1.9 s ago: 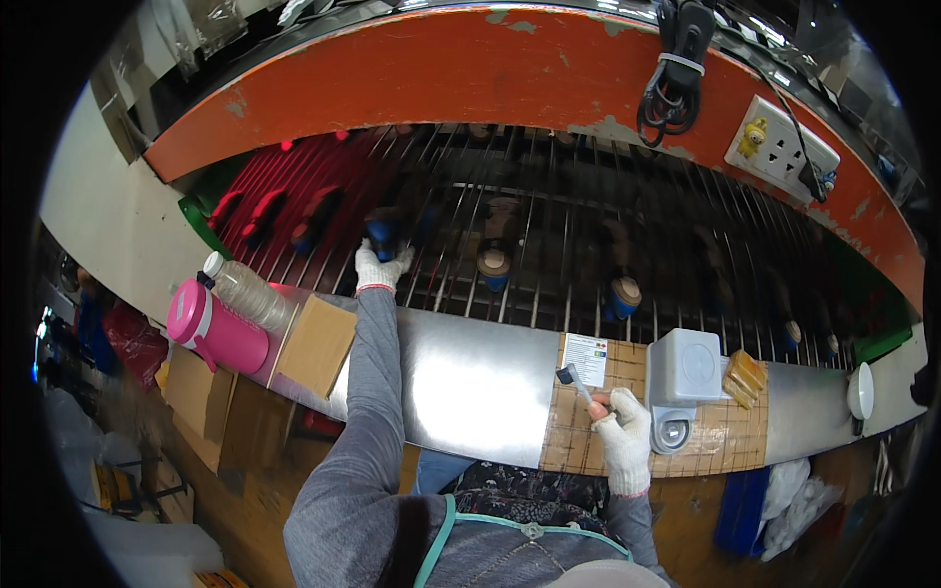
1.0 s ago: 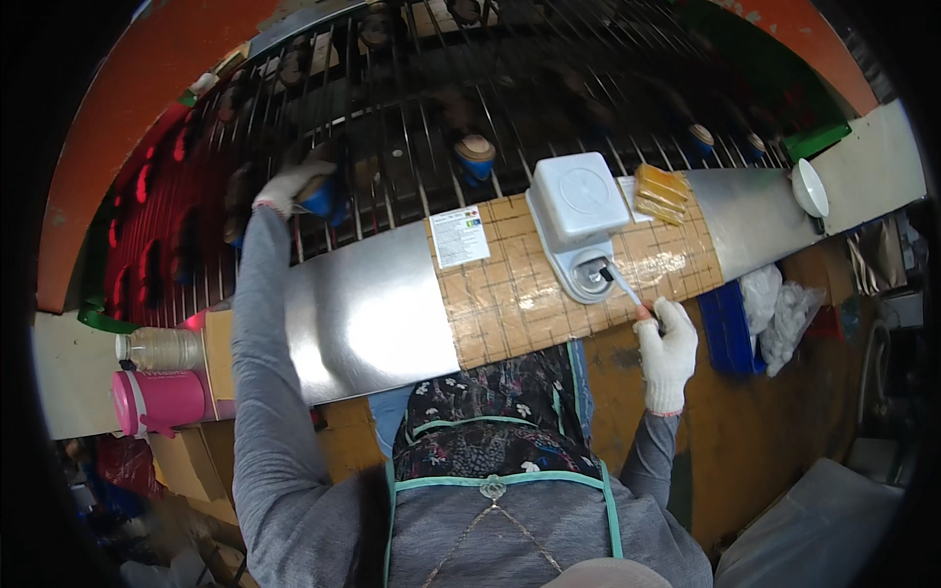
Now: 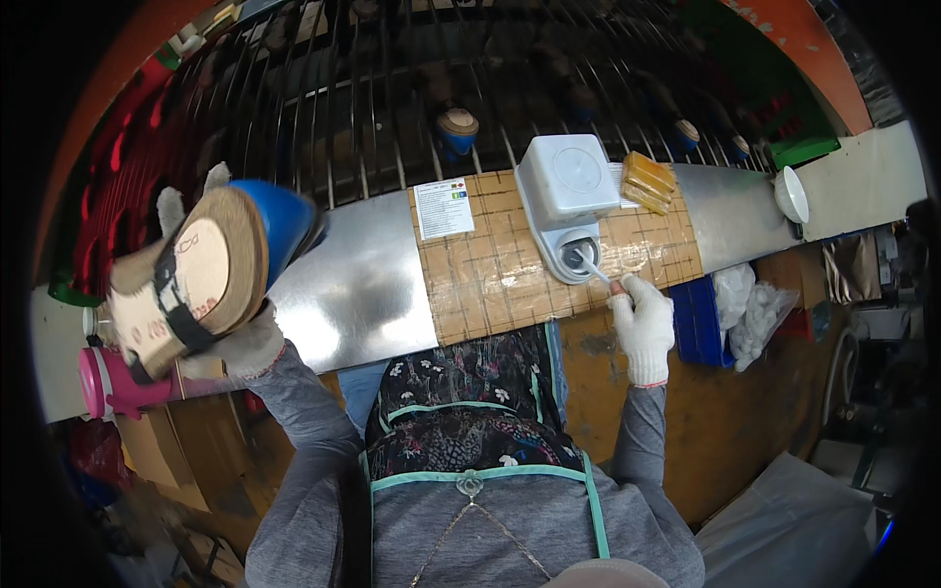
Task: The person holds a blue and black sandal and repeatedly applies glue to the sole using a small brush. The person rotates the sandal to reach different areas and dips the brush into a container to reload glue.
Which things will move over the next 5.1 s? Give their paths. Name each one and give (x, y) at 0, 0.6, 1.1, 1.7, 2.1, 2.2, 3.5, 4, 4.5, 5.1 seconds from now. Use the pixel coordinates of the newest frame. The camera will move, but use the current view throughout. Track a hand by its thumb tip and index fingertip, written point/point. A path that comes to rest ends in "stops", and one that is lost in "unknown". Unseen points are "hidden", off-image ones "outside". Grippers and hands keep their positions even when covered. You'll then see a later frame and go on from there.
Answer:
blue and black sandal with tan sole: (206, 276) (405, 299) (410, 293) (400, 292) (402, 291) (400, 292) (350, 281) (352, 282) (349, 277) (339, 275)
small white glue brush: (595, 270) (578, 243) (489, 228) (485, 201) (483, 219) (482, 221) (463, 283) (436, 234) (430, 230) (449, 268)
left hand: (163, 352)/(173, 237) (410, 260)/(377, 238) (433, 281)/(417, 272) (424, 283)/(412, 274) (421, 279)/(408, 265) (421, 277)/(406, 264) (401, 252)/(363, 241) (389, 255)/(370, 253) (386, 251)/(368, 246) (378, 233)/(350, 224)
right hand: (614, 290)/(619, 293) (600, 270)/(609, 254) (505, 260)/(508, 243) (520, 223)/(526, 203) (518, 237)/(522, 218) (517, 239)/(522, 218) (487, 304)/(490, 292) (480, 263)/(485, 242) (477, 251)/(481, 227) (479, 292)/(486, 273)

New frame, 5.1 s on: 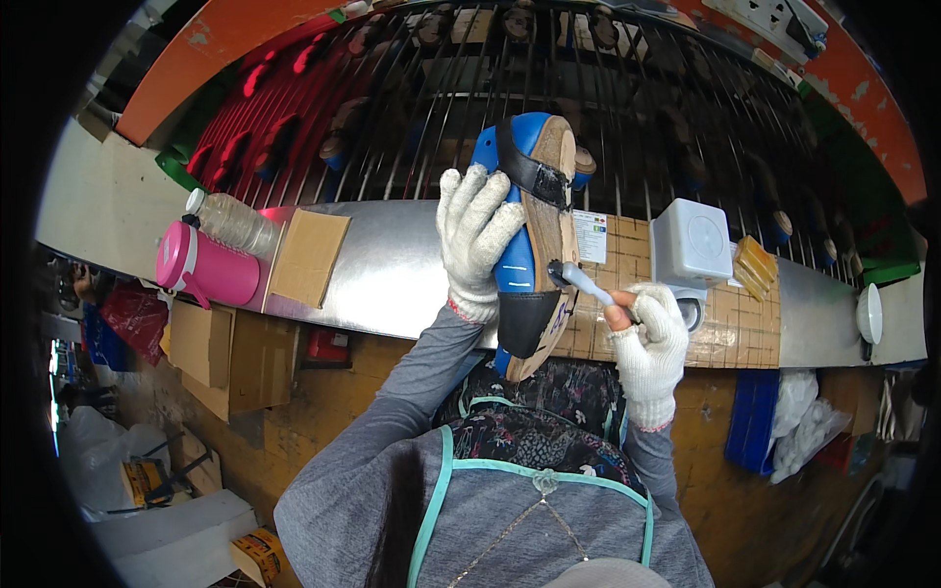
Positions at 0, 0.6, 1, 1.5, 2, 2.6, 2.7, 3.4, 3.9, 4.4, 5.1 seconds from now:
blue and black sandal with tan sole: (534, 243) (536, 218) (536, 216) (533, 213) (540, 211) (536, 208) (540, 207) (584, 228) (582, 276) (579, 303) (512, 278)
small white glue brush: (585, 284) (599, 266) (587, 275) (586, 273) (590, 302) (597, 269) (597, 271) (615, 232) (615, 259) (649, 311) (694, 339)
left hand: (537, 232)/(524, 213) (547, 210)/(521, 179) (543, 207)/(518, 176) (537, 202)/(517, 166) (537, 196)/(520, 157) (524, 193)/(517, 157) (528, 193)/(519, 156) (561, 292)/(564, 227) (557, 350)/(589, 304) (557, 365)/(590, 325) (454, 227)/(528, 227)
right hand: (605, 312)/(613, 299) (608, 299)/(608, 297) (599, 306)/(603, 300) (603, 302)/(612, 290) (604, 328)/(612, 315) (611, 299)/(624, 290) (608, 301)/(621, 291) (627, 259)/(635, 242) (627, 281)/(634, 265) (667, 330)/(672, 319) (706, 354)/(706, 354)

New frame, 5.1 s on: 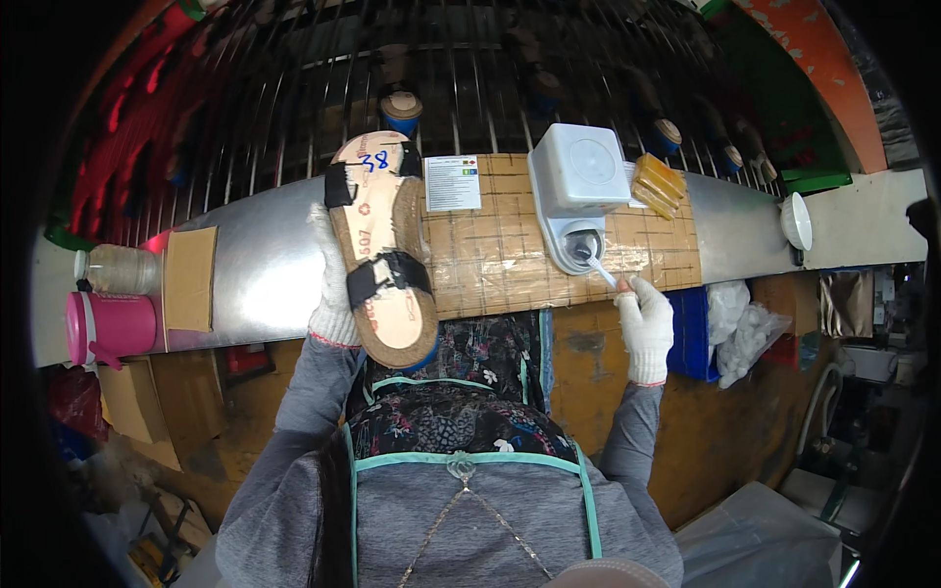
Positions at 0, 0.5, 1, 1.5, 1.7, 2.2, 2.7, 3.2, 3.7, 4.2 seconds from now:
blue and black sandal with tan sole: (382, 247) (453, 249) (437, 256) (434, 238) (435, 235) (428, 235) (425, 227) (419, 206) (411, 205) (402, 209)
small white glue brush: (601, 270) (506, 239) (479, 191) (483, 220) (496, 186) (473, 201) (471, 230) (473, 264) (472, 260) (464, 245)
left hand: (308, 210)/(390, 188) (417, 224)/(462, 216) (424, 241)/(439, 226) (401, 198)/(445, 202) (391, 180)/(444, 181) (386, 188)/(430, 178) (388, 178)/(425, 175) (380, 151)/(411, 148) (370, 149)/(403, 146) (366, 149)/(397, 159)
right hand: (618, 284)/(619, 284) (533, 267)/(540, 245) (512, 220)/(519, 203) (512, 234)/(518, 214) (518, 223)/(526, 208) (510, 227)/(520, 213) (503, 248)/(510, 230) (504, 277)/(510, 260) (503, 277)/(507, 264) (503, 263)/(509, 246)

